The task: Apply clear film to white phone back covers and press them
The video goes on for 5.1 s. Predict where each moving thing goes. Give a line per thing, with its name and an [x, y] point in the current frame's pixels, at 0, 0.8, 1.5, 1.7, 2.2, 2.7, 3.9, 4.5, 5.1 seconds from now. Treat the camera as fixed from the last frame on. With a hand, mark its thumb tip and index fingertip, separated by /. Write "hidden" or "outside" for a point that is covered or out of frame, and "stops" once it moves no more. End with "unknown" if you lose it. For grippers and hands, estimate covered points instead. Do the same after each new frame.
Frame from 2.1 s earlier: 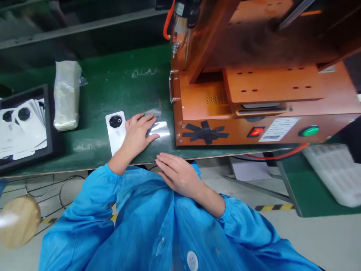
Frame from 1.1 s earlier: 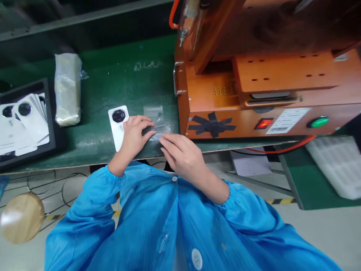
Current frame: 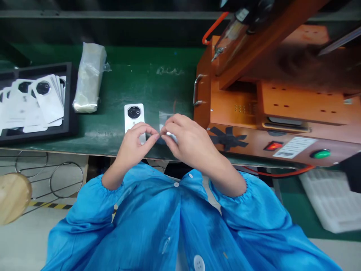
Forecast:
white phone back cover: [134, 123] [135, 126] [138, 127] [137, 126] [137, 126] [137, 126] [332, 220] [344, 200] [333, 203]
small clear film piece: [165, 135] [139, 112] [136, 113] [136, 113] [136, 114] [136, 113] hidden hidden hidden
left hand: [157, 134]/[155, 137] [137, 143]/[131, 130] [140, 146]/[134, 133] [140, 146]/[134, 133] [139, 146]/[133, 132] [140, 146]/[134, 133] [275, 119]/[250, 125] [289, 127]/[258, 123] [295, 128]/[264, 126]
right hand: [166, 133]/[162, 131] [140, 111]/[144, 117] [139, 111]/[144, 116] [140, 111]/[144, 116] [143, 112]/[143, 117] [143, 111]/[146, 109] outside outside outside

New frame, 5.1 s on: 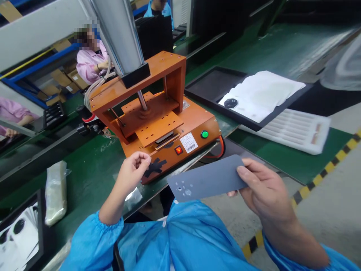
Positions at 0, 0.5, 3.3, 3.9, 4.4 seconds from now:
white phone back cover: [208, 179] [238, 157] hidden [161, 130] [161, 130]
white phone back cover: hidden hidden [138, 214] [163, 182] [162, 183]
left hand: [153, 159]/[150, 162] [159, 133]/[156, 135] [131, 204]/[136, 206] [155, 189]/[156, 195] [154, 187]/[156, 195]
right hand: [236, 164]/[232, 172] [256, 167]/[255, 166] unknown

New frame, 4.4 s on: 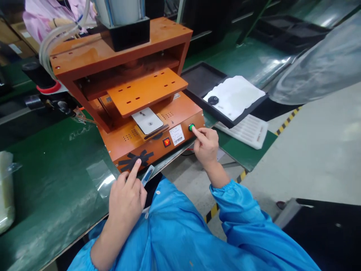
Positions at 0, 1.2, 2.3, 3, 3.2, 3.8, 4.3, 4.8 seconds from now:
white phone back cover: [147, 178] [216, 102] hidden hidden hidden hidden hidden hidden
white phone back cover: outside outside outside [36, 218] [56, 207] [59, 209] stops
left hand: [139, 182]/[140, 191] [93, 196]/[93, 194] [31, 223]/[36, 217] unknown
right hand: [199, 137]/[190, 127] [220, 106]/[225, 100] unknown

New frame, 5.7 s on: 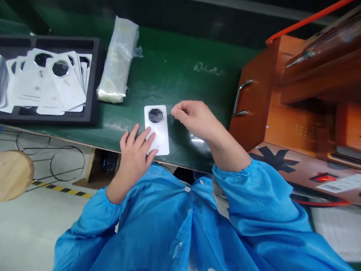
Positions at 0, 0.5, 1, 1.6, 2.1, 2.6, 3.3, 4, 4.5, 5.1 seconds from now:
white phone back cover: [157, 130] [157, 131] [157, 131] [157, 131] [156, 128] [256, 196] outside outside outside outside
small clear film piece: [169, 117] [157, 116] [157, 116] [156, 116] [156, 114] hidden hidden hidden hidden hidden
left hand: [154, 146]/[154, 133] [157, 150]/[158, 135] [157, 150]/[157, 135] [157, 150]/[157, 135] [149, 146]/[152, 133] [197, 120]/[191, 117] outside/[305, 142] unknown
right hand: [172, 111]/[175, 118] [158, 111]/[163, 117] [156, 112]/[165, 115] [154, 113]/[163, 115] [154, 153]/[157, 138] [306, 223]/[283, 204] outside outside outside outside

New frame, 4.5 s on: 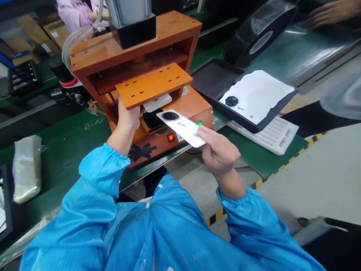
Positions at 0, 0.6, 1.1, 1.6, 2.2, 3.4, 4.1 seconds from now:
white phone back cover: [157, 102] [158, 102] [165, 119] [135, 195] [154, 179] hidden [168, 176]
white phone back cover: [183, 127] [155, 117] stops
left hand: [142, 97]/[137, 96] [141, 91]/[140, 95] [155, 109]/[151, 119] [134, 180]/[132, 197] [145, 182]/[141, 191] [143, 171]/[144, 176] [152, 178]/[154, 178]
right hand: [202, 140]/[193, 133] [167, 119]/[158, 116] [162, 125]/[159, 123] [144, 111]/[145, 101] [210, 126]/[203, 117] [202, 138]/[202, 124] [201, 151]/[194, 143]

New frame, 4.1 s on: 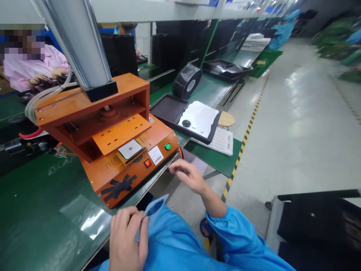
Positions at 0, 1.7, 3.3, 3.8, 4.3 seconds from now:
white phone back cover: [155, 206] [175, 99] hidden hidden hidden
right hand: [177, 173]/[170, 166] [181, 95]/[181, 95] unknown

